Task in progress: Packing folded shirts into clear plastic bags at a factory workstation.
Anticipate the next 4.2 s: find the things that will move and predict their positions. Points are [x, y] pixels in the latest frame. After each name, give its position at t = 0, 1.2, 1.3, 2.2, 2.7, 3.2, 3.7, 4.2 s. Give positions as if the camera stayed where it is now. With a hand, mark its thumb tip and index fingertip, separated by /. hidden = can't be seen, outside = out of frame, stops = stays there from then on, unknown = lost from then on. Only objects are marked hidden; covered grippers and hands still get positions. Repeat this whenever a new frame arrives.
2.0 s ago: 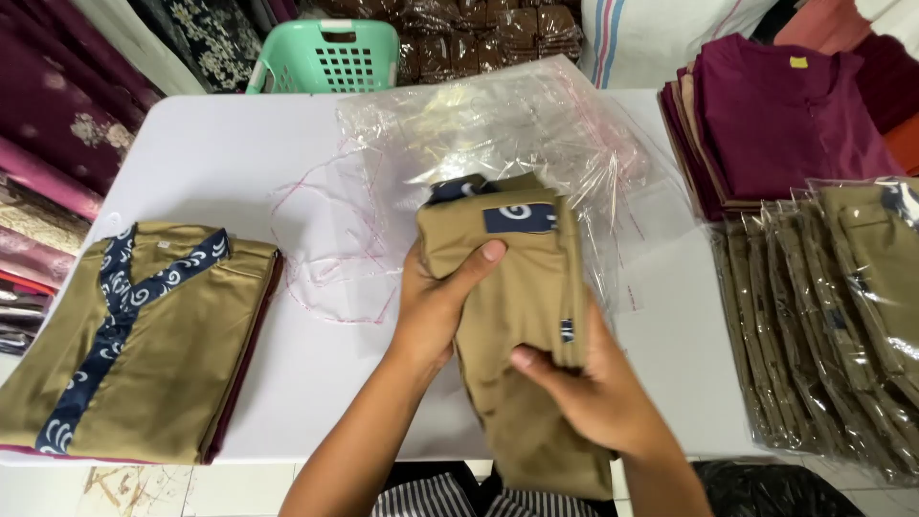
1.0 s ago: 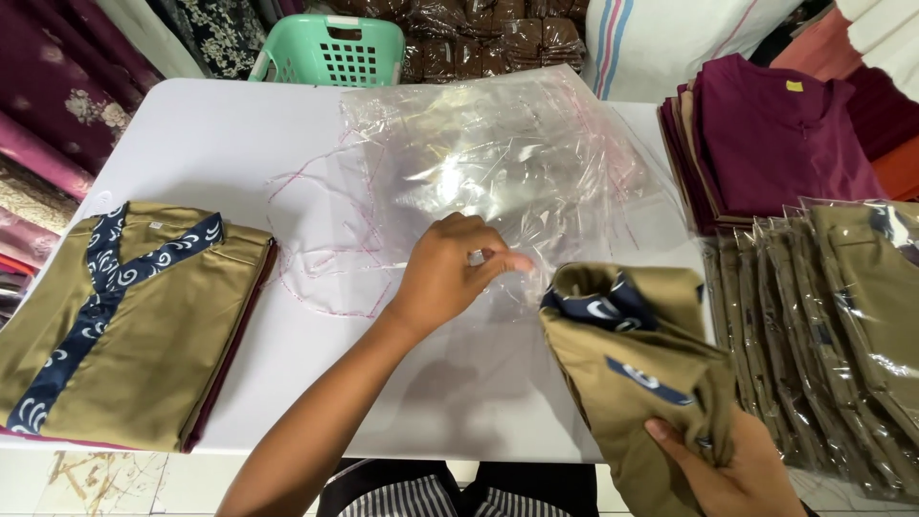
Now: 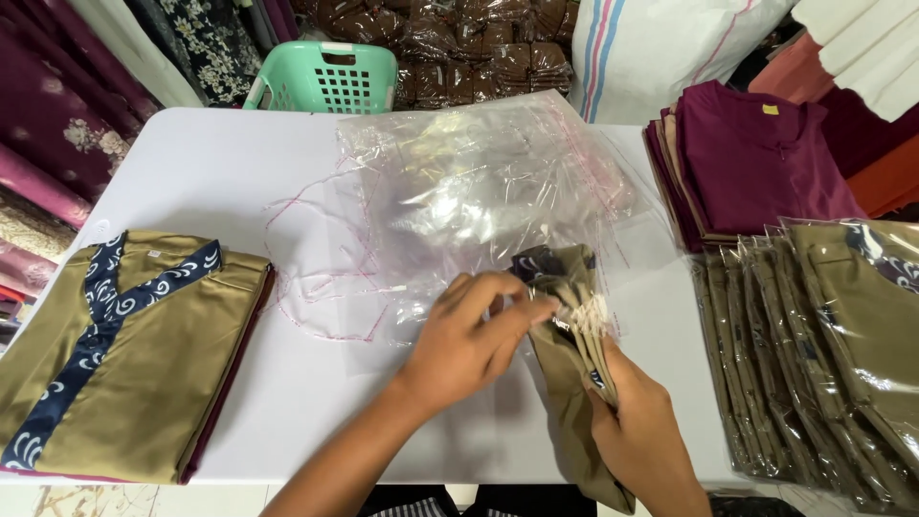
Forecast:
folded olive shirt with navy trim: [574, 359] [532, 321] [536, 320] [509, 313] [507, 303] [500, 283] [510, 284] [524, 274]
clear plastic bag: [488, 237] [500, 252] [513, 252] [500, 246] [496, 257] [502, 284] [500, 299] [531, 295]
left hand: [519, 310]/[549, 301] [504, 319]/[505, 277] [497, 317]/[514, 289] [483, 321]/[465, 271] [458, 336]/[454, 282] [471, 377]/[478, 324] [434, 398]/[431, 394] [448, 383]/[447, 385]
right hand: [594, 389]/[606, 334] [533, 366]/[541, 345] [540, 357]/[555, 305] [517, 350]/[536, 321] [515, 347]/[528, 290] [525, 326]/[536, 271] [527, 323]/[546, 268] [539, 312]/[554, 258]

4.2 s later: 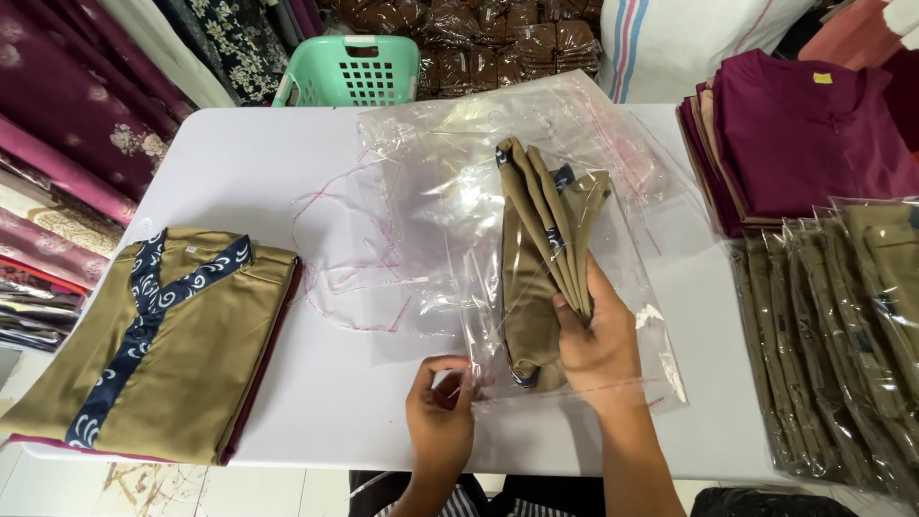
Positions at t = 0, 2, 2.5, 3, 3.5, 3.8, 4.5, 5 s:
folded olive shirt with navy trim: [546, 258] [536, 263] [535, 280] [509, 288] [505, 282] [502, 285] [509, 298] [514, 299]
clear plastic bag: [553, 280] [551, 292] [545, 301] [530, 309] [525, 305] [523, 308] [522, 320] [525, 318]
left hand: [471, 369]/[470, 371] [494, 381]/[499, 379] [512, 410]/[479, 373] [511, 398]/[487, 324] [492, 477]/[468, 341] [418, 356]/[416, 310] [421, 247]/[412, 244] [421, 238]/[417, 234]
right hand: [561, 297]/[576, 241] [565, 323]/[565, 249] [570, 330]/[571, 261] [555, 342]/[542, 276] [508, 343]/[537, 272] [529, 368]/[523, 296] [529, 354]/[516, 306] [473, 408]/[477, 344]

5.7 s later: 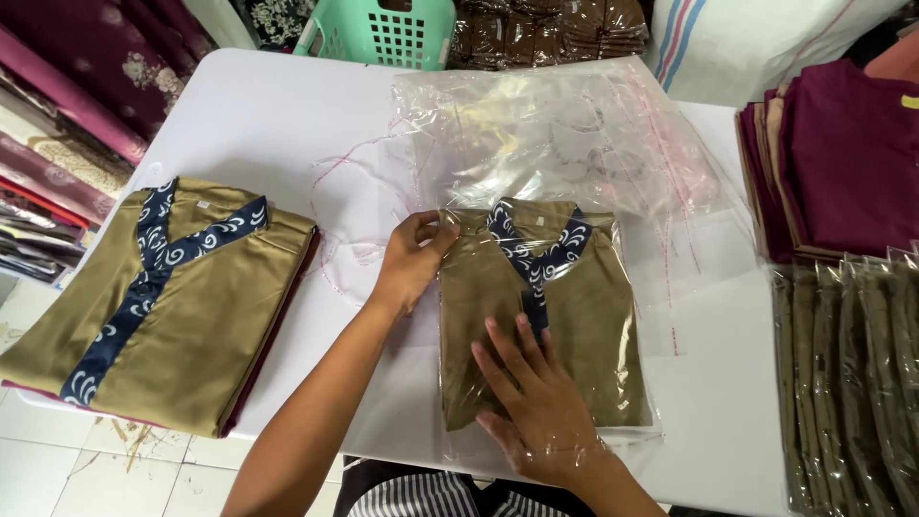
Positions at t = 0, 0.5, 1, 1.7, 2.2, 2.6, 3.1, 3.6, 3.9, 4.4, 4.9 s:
folded olive shirt with navy trim: [538, 313] [537, 311] [540, 308] [542, 309] [542, 309] [542, 309] [542, 309] [542, 309] [542, 309] [536, 323] [548, 285]
clear plastic bag: [543, 333] [538, 333] [537, 318] [545, 318] [546, 319] [543, 318] [545, 332] [545, 332] [545, 332] [535, 343] [547, 303]
left hand: [455, 225]/[445, 216] [453, 231]/[445, 217] [464, 235]/[439, 206] [508, 424]/[536, 411] [517, 435]/[538, 427] [516, 437]/[538, 424] [510, 253]/[512, 221] [511, 256]/[512, 222] [467, 264]/[455, 243] [443, 350]/[434, 333] [445, 318]/[445, 310]
right hand: [477, 415]/[471, 350] [476, 400]/[488, 329] [532, 323]/[574, 272] [542, 307]/[577, 262] [546, 252]/[597, 222] [532, 249]/[597, 223] [523, 267]/[573, 227] [544, 406]/[565, 344] [652, 462]/[634, 468] [630, 382]/[642, 362] [643, 363]/[649, 345]

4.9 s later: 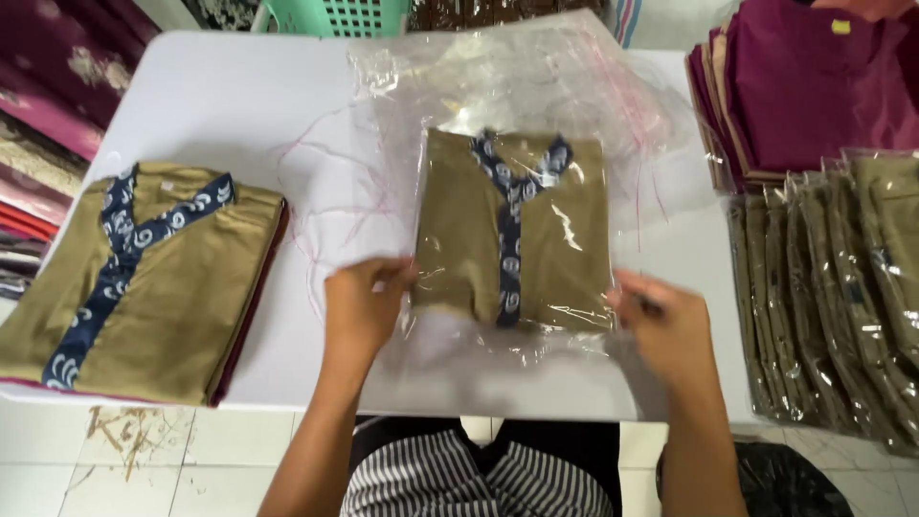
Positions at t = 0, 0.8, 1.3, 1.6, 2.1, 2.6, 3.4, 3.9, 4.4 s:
folded olive shirt with navy trim: [513, 230] [518, 259] [518, 259] [518, 259] [518, 259] [510, 261] [561, 140] [461, 244] [462, 251]
clear plastic bag: [513, 247] [518, 280] [518, 280] [518, 280] [518, 280] [510, 281] [558, 158] [461, 256] [462, 270]
left hand: [416, 269]/[416, 263] [425, 283]/[415, 251] [501, 303]/[484, 249] [505, 238]/[493, 186] [505, 236]/[488, 184] [617, 209]/[595, 202] [562, 66]/[543, 93] [373, 176]/[373, 198] [374, 189]/[365, 197]
right hand: [607, 294]/[612, 277] [632, 332]/[631, 279] [550, 317]/[557, 270] [543, 266]/[548, 217] [555, 255]/[560, 219] [588, 314]/[620, 295] [552, 278]/[551, 213] [357, 309]/[356, 271] [533, 245]/[558, 229]

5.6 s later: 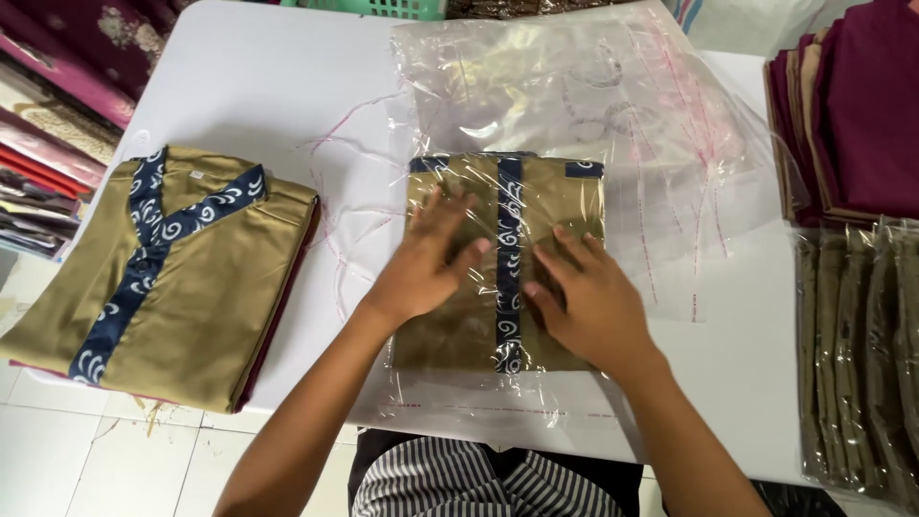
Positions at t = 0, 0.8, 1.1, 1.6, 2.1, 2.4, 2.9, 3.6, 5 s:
folded olive shirt with navy trim: [503, 263] [518, 281] [525, 277] [536, 257] [563, 269] [572, 274] [558, 274] [543, 302] [543, 302]
clear plastic bag: [503, 287] [514, 301] [520, 298] [528, 257] [566, 259] [575, 267] [558, 264] [545, 291] [539, 292]
left hand: [488, 252]/[475, 203] [443, 280]/[403, 266] [446, 274]/[423, 261] [486, 174]/[491, 177] [644, 225]/[661, 232] [561, 170]/[557, 164] [509, 173]/[495, 151] [593, 181]/[592, 168] [619, 147]/[614, 147]
right hand: [532, 288]/[535, 245] [441, 222]/[423, 216] [467, 196]/[460, 187] [648, 211]/[665, 212] [636, 320]/[640, 320] [677, 250]/[689, 249] [677, 197]/[670, 202] [657, 177]/[652, 173] [656, 182]/[654, 173]

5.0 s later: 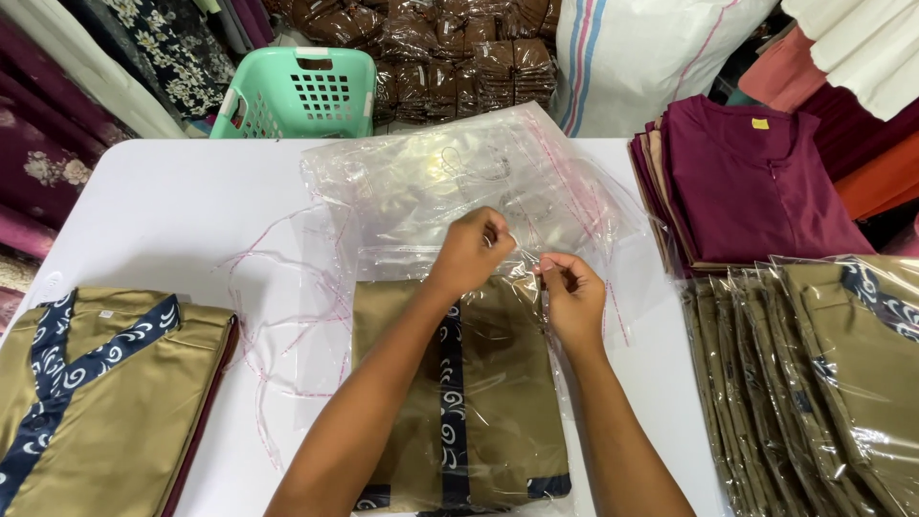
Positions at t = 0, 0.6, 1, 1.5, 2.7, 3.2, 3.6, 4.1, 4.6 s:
left hand: [507, 236]/[503, 236] [482, 219]/[492, 212] [503, 252]/[509, 253] [460, 230]/[468, 236] [406, 238]/[408, 232] [387, 237]/[386, 236] [376, 251]/[381, 248] [313, 250]/[303, 253] [290, 289]/[298, 266]
right hand: [544, 263]/[540, 256] [547, 263]/[544, 255] [548, 262]/[547, 255] [549, 262]/[547, 255] [549, 263]/[547, 257] [550, 264]/[548, 257] [551, 265]/[549, 258] [550, 267]/[549, 260] [573, 276]/[584, 265]

